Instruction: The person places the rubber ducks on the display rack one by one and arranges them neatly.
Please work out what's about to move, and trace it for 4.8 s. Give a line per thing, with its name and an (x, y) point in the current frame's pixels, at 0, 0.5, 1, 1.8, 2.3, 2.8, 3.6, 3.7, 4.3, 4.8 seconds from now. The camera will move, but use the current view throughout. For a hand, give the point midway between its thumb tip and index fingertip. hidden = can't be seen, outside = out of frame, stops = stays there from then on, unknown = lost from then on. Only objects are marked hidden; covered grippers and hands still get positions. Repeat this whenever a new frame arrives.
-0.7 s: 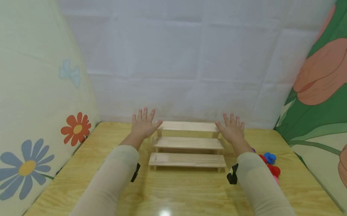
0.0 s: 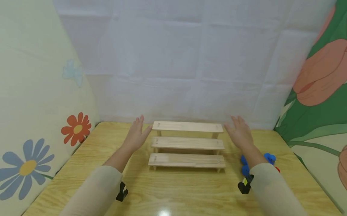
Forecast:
pink rubber duck: (271, 182) (271, 182) (271, 182) (271, 182) (271, 182) (271, 181) (272, 179) (273, 179) (267, 170) (253, 159)
left hand: (137, 120) (134, 136) (138, 149) (141, 154) stops
right hand: (216, 119) (232, 131) (246, 147) (259, 165) (259, 172) (257, 175) (259, 175) (259, 174) (255, 167) (242, 157)

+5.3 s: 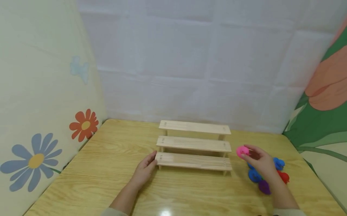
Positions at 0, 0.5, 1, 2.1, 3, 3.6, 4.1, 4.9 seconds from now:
pink rubber duck: (243, 152) (225, 139) (209, 131) (182, 124) (173, 123) stops
right hand: (230, 148) (213, 137) (199, 129) (171, 122) (162, 120) (161, 120) (163, 120) (174, 123)

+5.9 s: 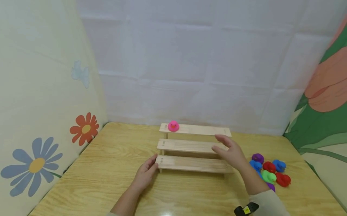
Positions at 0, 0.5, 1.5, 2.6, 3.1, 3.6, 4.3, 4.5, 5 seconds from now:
purple rubber duck: (272, 188) (272, 188) (272, 188) (272, 188) (268, 189) (267, 188) (267, 188) (266, 184) (258, 176)
right hand: (202, 140) (218, 149) (245, 164) (252, 179) (251, 182) (251, 181) (250, 181) (250, 179) (243, 170)

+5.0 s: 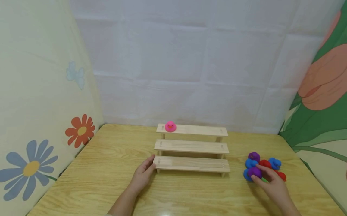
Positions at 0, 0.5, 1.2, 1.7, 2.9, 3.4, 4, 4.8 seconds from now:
purple rubber duck: (254, 173) (245, 160) (227, 145) (217, 134) (197, 128) stops
right hand: (240, 168) (231, 157) (216, 141) (206, 132) (185, 126) (183, 125) (184, 125) (197, 129)

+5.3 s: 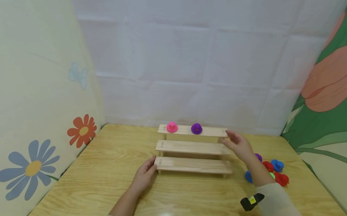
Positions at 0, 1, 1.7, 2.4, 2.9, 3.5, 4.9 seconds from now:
blue rubber duck: (248, 176) (248, 176) (248, 176) (252, 175) (251, 176) (250, 176) (247, 164)
right hand: (213, 135) (235, 156) (239, 166) (238, 169) (237, 170) (235, 172) (234, 160)

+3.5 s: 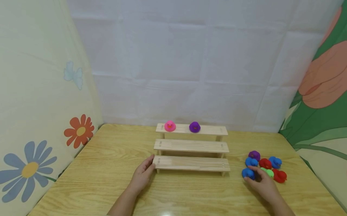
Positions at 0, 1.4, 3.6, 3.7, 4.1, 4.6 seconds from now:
blue rubber duck: (248, 174) (245, 161) (215, 129) stops
right hand: (233, 170) (232, 158) (203, 126) stops

